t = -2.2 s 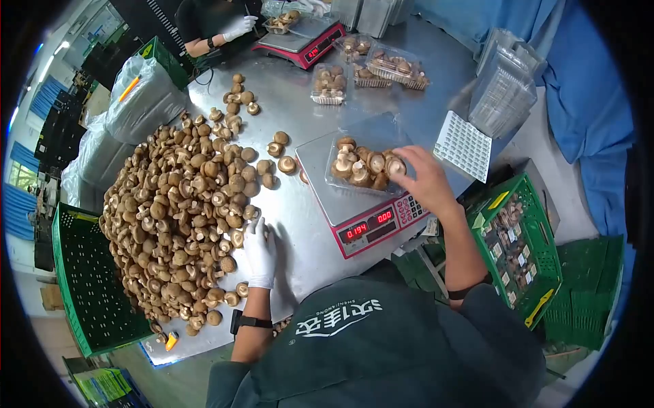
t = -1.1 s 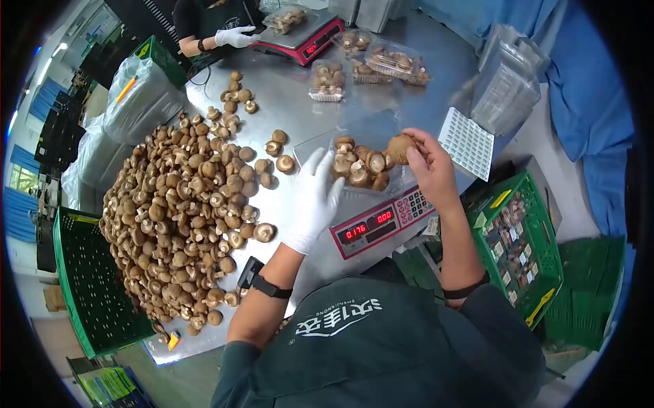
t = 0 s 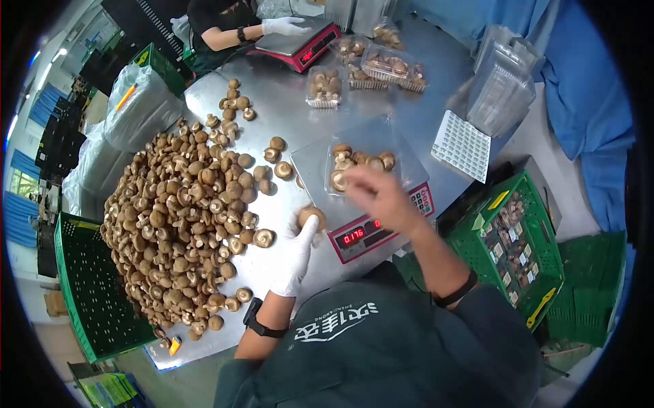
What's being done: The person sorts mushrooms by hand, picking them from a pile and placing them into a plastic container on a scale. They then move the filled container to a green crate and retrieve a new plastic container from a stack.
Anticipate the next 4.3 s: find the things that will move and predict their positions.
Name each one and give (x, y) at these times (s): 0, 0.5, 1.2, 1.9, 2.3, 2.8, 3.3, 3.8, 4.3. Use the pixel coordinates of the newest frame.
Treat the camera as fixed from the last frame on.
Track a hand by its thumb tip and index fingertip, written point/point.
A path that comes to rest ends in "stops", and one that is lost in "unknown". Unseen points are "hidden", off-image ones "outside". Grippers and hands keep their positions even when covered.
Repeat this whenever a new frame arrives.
clear plastic clamshell container: (363, 169) (363, 170) (361, 168) (361, 168) (361, 168) (361, 168) (364, 167) (358, 168) (372, 199)
large brown shiitake mushroom: (311, 218) (285, 248) (287, 241) (293, 238) (287, 226) (387, 152) (392, 162) (391, 164) (405, 184)
left hand: (314, 219)/(311, 206) (282, 249)/(271, 233) (291, 247)/(282, 228) (298, 250)/(294, 230) (292, 237)/(283, 215) (377, 166)/(376, 130) (312, 165)/(300, 145) (322, 187)/(325, 191) (339, 236)/(340, 239)
right hand: (350, 192)/(345, 178) (395, 133)/(403, 122) (402, 143)/(402, 127) (401, 135)/(408, 115) (398, 128)/(402, 115) (381, 126)/(388, 114) (408, 144)/(401, 126) (400, 183)/(401, 171) (419, 220)/(417, 224)

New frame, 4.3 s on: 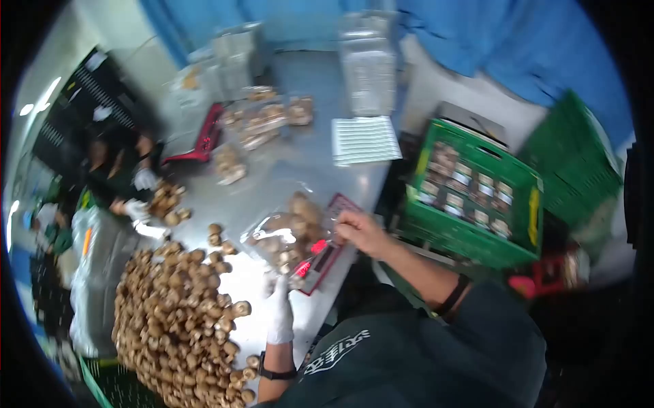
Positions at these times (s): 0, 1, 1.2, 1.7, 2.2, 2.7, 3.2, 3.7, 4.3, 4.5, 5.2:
clear plastic clamshell container: (289, 235) (430, 193) (434, 196) hidden hidden hidden hidden hidden hidden hidden hidden
clear plastic clamshell container: hidden hidden hidden (368, 65) (365, 60) (283, 123) (252, 232) (247, 237) stops
left hand: (280, 276)/(283, 278) (354, 284)/(355, 280) (343, 296)/(344, 293) (320, 323)/(322, 319) (311, 329)/(313, 325) (300, 329)/(299, 324) (233, 383)/(217, 389) (221, 356)/(203, 363) (234, 357)/(218, 355) (222, 354)/(207, 351) (228, 348)/(230, 341)
right hand: (336, 228)/(337, 232) (437, 207)/(443, 209) (436, 178)/(439, 184) (368, 56)/(367, 51) (363, 48)/(362, 48) (304, 144)/(307, 144) (281, 253)/(278, 250) (231, 335)/(215, 332) (233, 335)/(230, 335) (237, 333)/(235, 334) (241, 341)/(233, 337)

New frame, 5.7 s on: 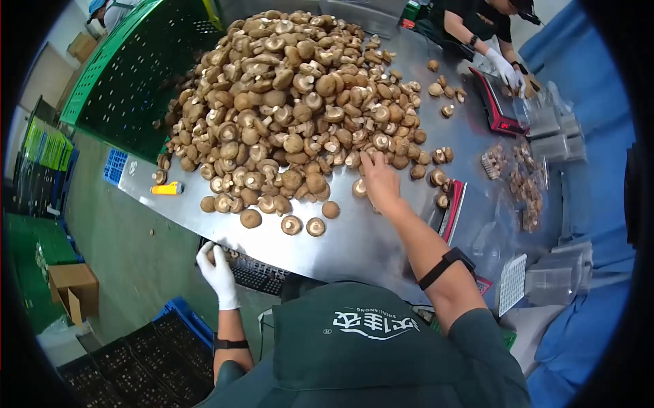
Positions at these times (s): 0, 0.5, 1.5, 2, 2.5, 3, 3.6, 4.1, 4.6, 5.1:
round brown shiitake mushroom: (250, 218) (250, 218) (250, 218) (250, 218) (250, 218) (250, 218) (214, 233) hidden hidden hidden
brown shiitake mushroom: hidden hidden hidden hidden hidden hidden (312, 193) (318, 197) (240, 264) hidden
golden brown shiitake mushroom: hidden hidden hidden hidden hidden (300, 207) (300, 207) (300, 207) (300, 207) (290, 219)
left hand: (214, 247)/(207, 242) (276, 238)/(273, 226) (287, 189)/(267, 170) (359, 213)/(358, 185) (333, 192)/(338, 178) (286, 196)/(272, 183) (219, 226)/(206, 220) (236, 247)/(223, 236) (245, 258)/(238, 252) (268, 246)/(256, 228)
right hand: (365, 173)/(363, 160) (365, 189)/(373, 179) (298, 198)/(286, 181) (363, 219)/(365, 194) (375, 241)/(377, 223) (372, 250)/(373, 234) (314, 206)/(310, 187) (326, 205)/(324, 183) (311, 238)/(306, 219) (289, 232)/(283, 211)

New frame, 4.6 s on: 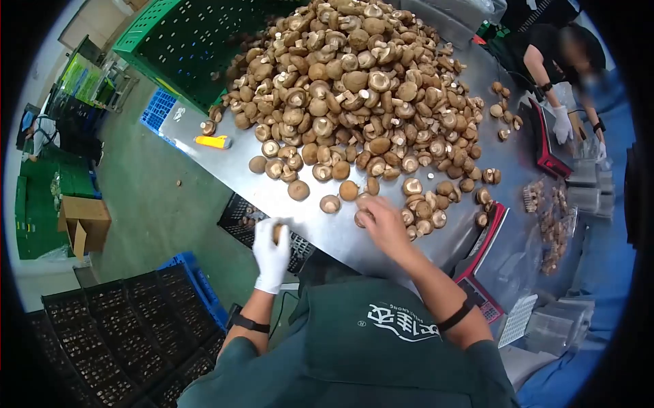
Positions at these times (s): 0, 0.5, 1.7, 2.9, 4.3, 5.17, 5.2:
golden brown shiitake mushroom: (348, 191) (339, 200) hidden hidden hidden hidden hidden
white-stemmed shiitake mushroom: hidden hidden (370, 209) (214, 166) hidden hidden hidden
handful of shiitake mushrooms: hidden hidden hidden hidden (424, 244) (413, 224) (412, 224)
left hand: (285, 228)/(279, 221) (314, 221)/(304, 200) (362, 221)/(354, 192) (219, 167)/(213, 160) (366, 226)/(370, 201) (396, 241)/(401, 212) (395, 241)/(400, 211)
right hand: (357, 223)/(357, 203) (339, 212)/(339, 190) (380, 200)/(373, 209) (422, 235)/(418, 232) (416, 249)/(436, 230) (403, 237)/(410, 218) (404, 235)/(412, 217)

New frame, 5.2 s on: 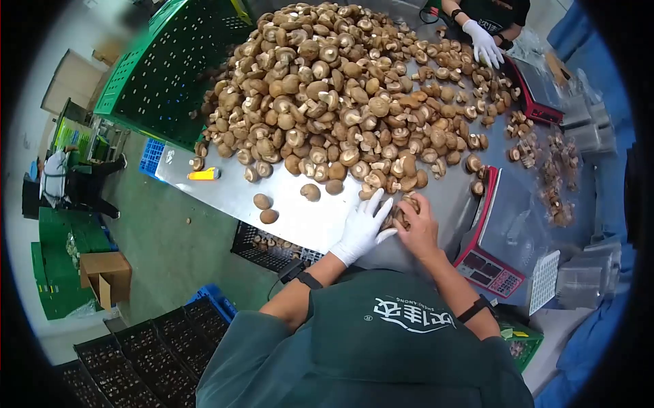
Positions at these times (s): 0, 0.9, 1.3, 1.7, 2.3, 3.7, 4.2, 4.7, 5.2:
handful of shiitake mushrooms: (405, 209) (535, 236) (535, 230) (529, 231) stops
large shiitake mushroom: hidden hidden hidden hidden hidden (403, 209) (405, 240) (410, 224) (462, 233)
small brown shiitake mushroom: hidden hidden hidden hidden hidden (389, 221) (387, 246) (394, 230) (399, 239)
left hand: (390, 230)/(387, 200) (309, 222)/(297, 207) (257, 222)/(234, 211) (339, 207)/(335, 189) (363, 209)/(366, 188) (396, 197)/(401, 190) (406, 228)/(408, 216) (386, 203)/(404, 193) (400, 211)/(409, 204)
right hand: (397, 222)/(400, 203) (526, 232)/(539, 221) (529, 229)/(542, 223) (529, 235)/(541, 230) (377, 229)/(377, 206) (506, 241)/(517, 226) (425, 225)/(426, 216) (407, 244)/(417, 224) (461, 239)/(467, 224)

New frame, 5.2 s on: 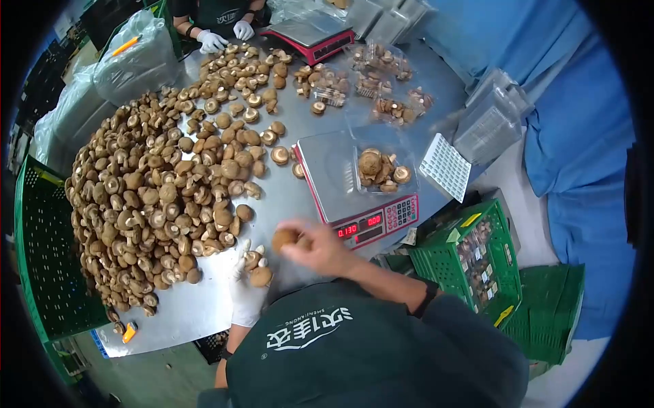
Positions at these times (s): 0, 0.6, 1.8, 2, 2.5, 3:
large shiitake mushroom: (285, 240) (406, 160) (405, 153) (395, 148) (386, 151) (386, 151)
small brown shiitake mushroom: (261, 276) (242, 282) hidden hidden hidden hidden
left hand: (238, 259)/(247, 243) (229, 255)/(217, 242) (181, 342)/(181, 342) (188, 345)/(187, 346) (242, 225)/(220, 205) (264, 283)/(260, 268)
right hand: (285, 248)/(279, 231) (404, 162)/(414, 149) (405, 151)/(408, 138) (395, 153)/(397, 139) (360, 177)/(359, 165) (271, 263)/(260, 244)

